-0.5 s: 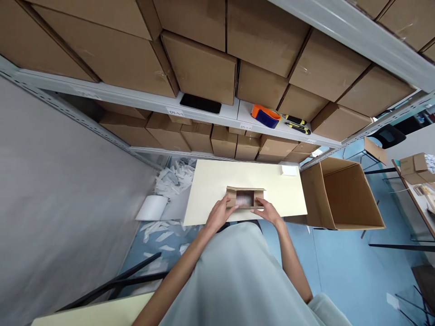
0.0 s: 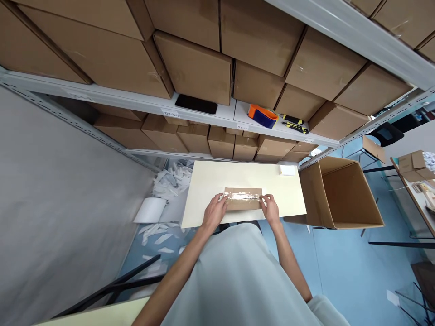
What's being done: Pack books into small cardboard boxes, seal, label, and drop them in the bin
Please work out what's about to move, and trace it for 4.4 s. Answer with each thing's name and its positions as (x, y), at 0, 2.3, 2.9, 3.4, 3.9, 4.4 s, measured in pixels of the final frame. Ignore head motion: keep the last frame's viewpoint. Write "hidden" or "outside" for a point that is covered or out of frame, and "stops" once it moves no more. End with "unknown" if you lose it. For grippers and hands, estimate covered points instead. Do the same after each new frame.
small brown cardboard box: (243, 198) hidden hidden hidden (238, 189) (243, 188)

